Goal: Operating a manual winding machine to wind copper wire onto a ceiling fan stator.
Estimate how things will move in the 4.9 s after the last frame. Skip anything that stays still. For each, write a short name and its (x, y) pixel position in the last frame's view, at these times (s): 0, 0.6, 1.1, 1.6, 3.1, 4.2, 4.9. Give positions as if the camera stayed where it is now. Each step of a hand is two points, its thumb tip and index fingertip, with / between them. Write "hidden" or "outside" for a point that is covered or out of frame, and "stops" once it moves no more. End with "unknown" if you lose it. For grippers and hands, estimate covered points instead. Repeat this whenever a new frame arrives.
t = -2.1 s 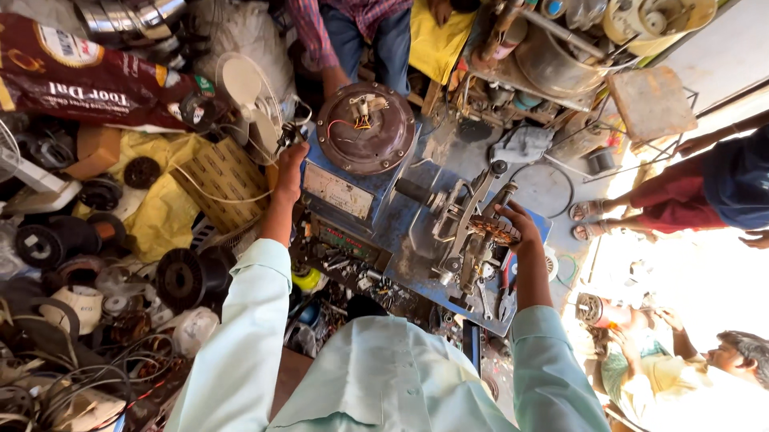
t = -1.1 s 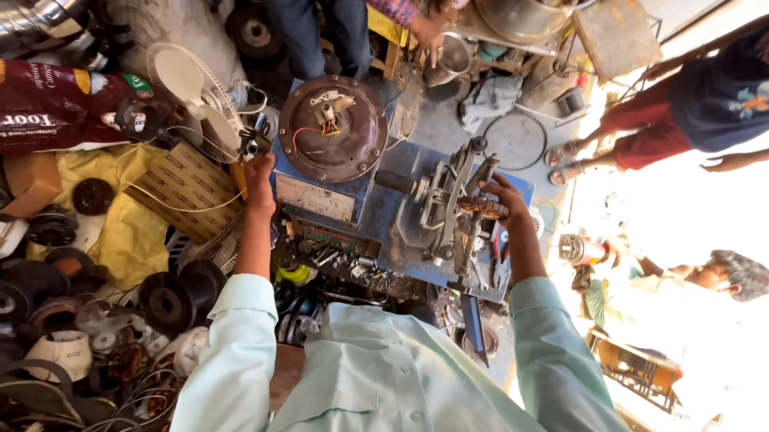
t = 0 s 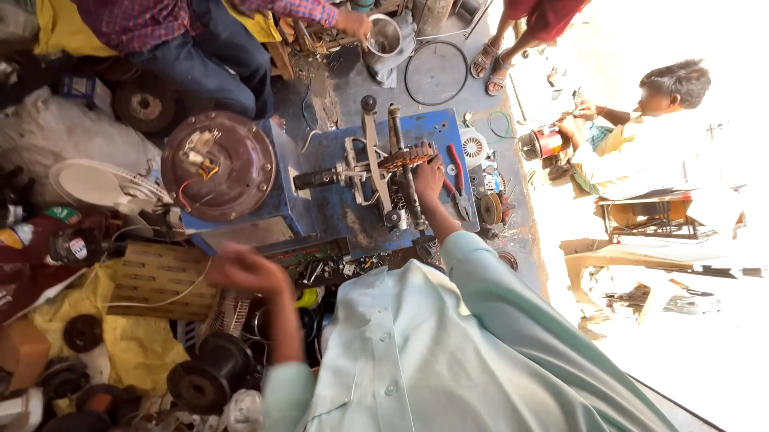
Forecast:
copper-wound ceiling fan stator: (406, 157) (422, 155) (417, 155) (420, 149) (436, 151) (450, 163) (418, 164)
left hand: (234, 241)/(232, 238) (402, 142)/(397, 143) (391, 169)/(389, 160) (411, 172)/(411, 162) (421, 140)/(416, 139) (417, 120)/(411, 124) (414, 109)/(410, 105)
right hand: (401, 177)/(426, 156) (435, 160)/(442, 133) (435, 148)/(428, 144) (419, 162)/(424, 146) (433, 183)/(433, 172) (456, 168)/(456, 161) (425, 160)/(415, 158)

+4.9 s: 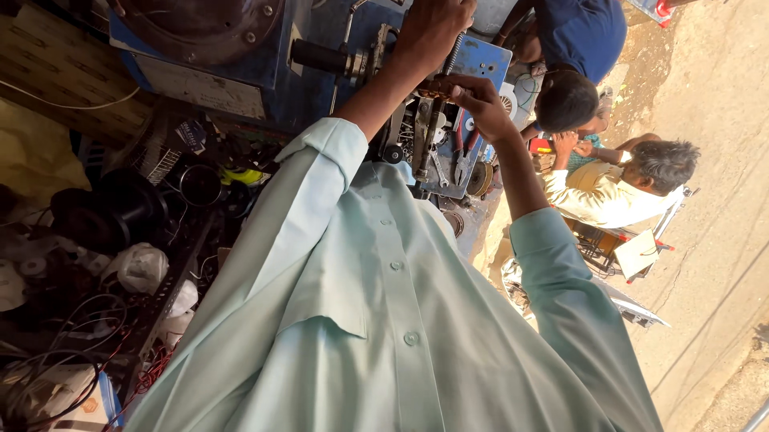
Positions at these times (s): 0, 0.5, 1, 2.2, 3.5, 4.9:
copper-wound ceiling fan stator: (440, 90) (433, 89) (445, 97) (441, 90) (451, 78) hidden
right hand: (451, 89)/(439, 80) (450, 84)/(438, 76) (466, 44)/(463, 43) (447, 43)/(440, 50) (459, 33)/(453, 42) unknown

